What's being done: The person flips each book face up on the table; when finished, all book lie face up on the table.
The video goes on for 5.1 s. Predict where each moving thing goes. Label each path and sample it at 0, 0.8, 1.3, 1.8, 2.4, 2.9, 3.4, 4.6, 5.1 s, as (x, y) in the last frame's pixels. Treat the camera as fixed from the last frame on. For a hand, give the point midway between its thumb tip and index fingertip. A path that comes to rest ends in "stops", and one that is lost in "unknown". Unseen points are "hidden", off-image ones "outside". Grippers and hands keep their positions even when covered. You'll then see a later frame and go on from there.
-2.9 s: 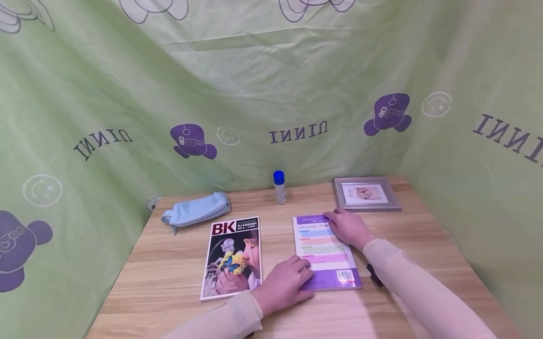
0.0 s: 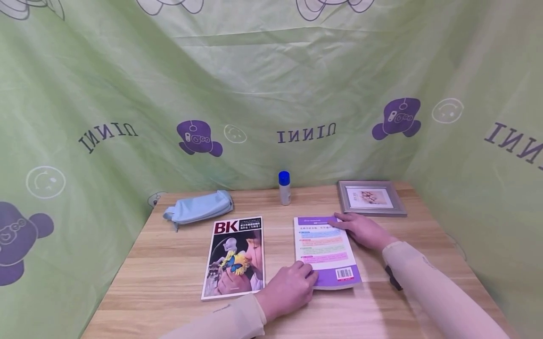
purple paperback book: (326, 250) (323, 250) (322, 249) (318, 248) (317, 246) (316, 240) (315, 237) (312, 233) (312, 227)
left hand: (317, 282) (313, 277) (309, 275) (303, 272) (298, 266) (295, 261) (292, 259) (286, 253) (284, 248)
right hand: (337, 226) (338, 226) (338, 227) (338, 225) (340, 223) (340, 218) (340, 216) (340, 211) (342, 210)

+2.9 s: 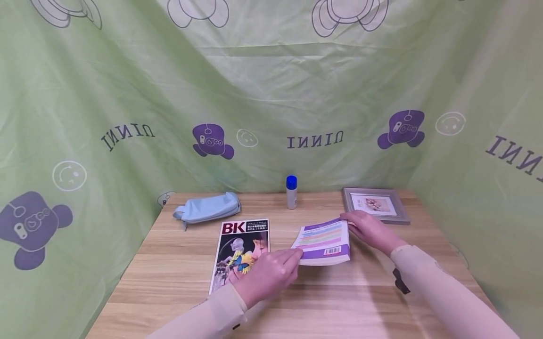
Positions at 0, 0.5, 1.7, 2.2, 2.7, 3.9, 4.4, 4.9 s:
purple paperback book: (322, 242) (321, 239) (319, 235) (319, 229) (319, 226) (319, 226) (320, 230) (323, 234)
left hand: (302, 260) (300, 258) (294, 252) (292, 247) (290, 242) (285, 228) (286, 225) (286, 224)

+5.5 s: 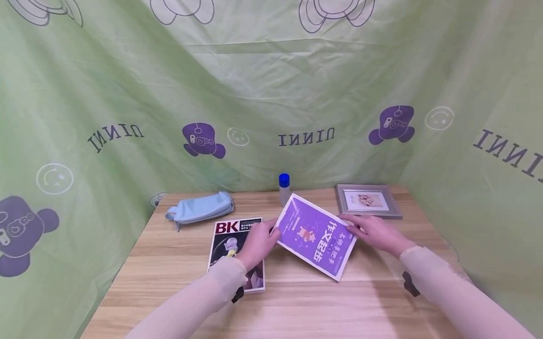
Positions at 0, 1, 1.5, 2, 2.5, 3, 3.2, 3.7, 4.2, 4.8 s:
purple paperback book: (316, 236) (321, 246) (322, 250) stops
left hand: (280, 224) (285, 236) (286, 237) (289, 237) (289, 237) (288, 243) (288, 243) (288, 242) (295, 232) (304, 223)
right hand: (345, 225) (348, 234) (349, 238) (351, 238) (352, 239) (352, 240) (351, 240) (352, 240) (355, 243) (340, 269)

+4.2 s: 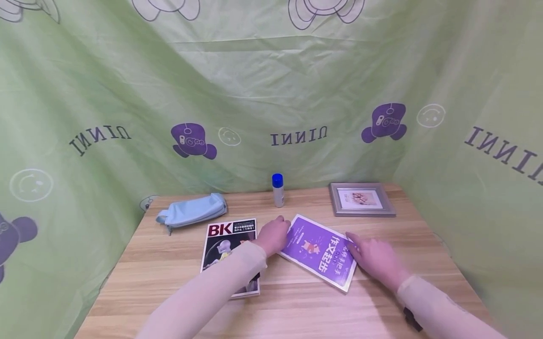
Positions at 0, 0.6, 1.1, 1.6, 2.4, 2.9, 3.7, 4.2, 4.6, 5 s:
left hand: (289, 232) (298, 223) (302, 223) (303, 223) (300, 225) (297, 228) (294, 232) (292, 235) (291, 240) (287, 247)
right hand: (349, 242) (335, 269) (332, 277) (332, 277) (335, 277) (339, 275) (346, 271) (349, 267) (351, 265) (353, 263)

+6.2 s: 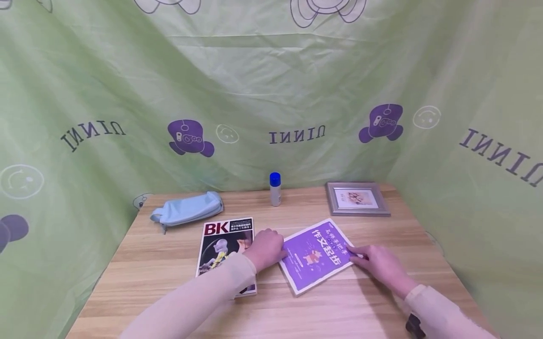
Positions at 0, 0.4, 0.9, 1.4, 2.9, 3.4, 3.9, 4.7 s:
left hand: (283, 255) (284, 259) (283, 262) (284, 264) (286, 273) (286, 278) (287, 281) (290, 286)
right hand: (350, 256) (350, 252) (347, 247) (344, 242) (336, 232) (333, 229) (330, 227) (324, 224)

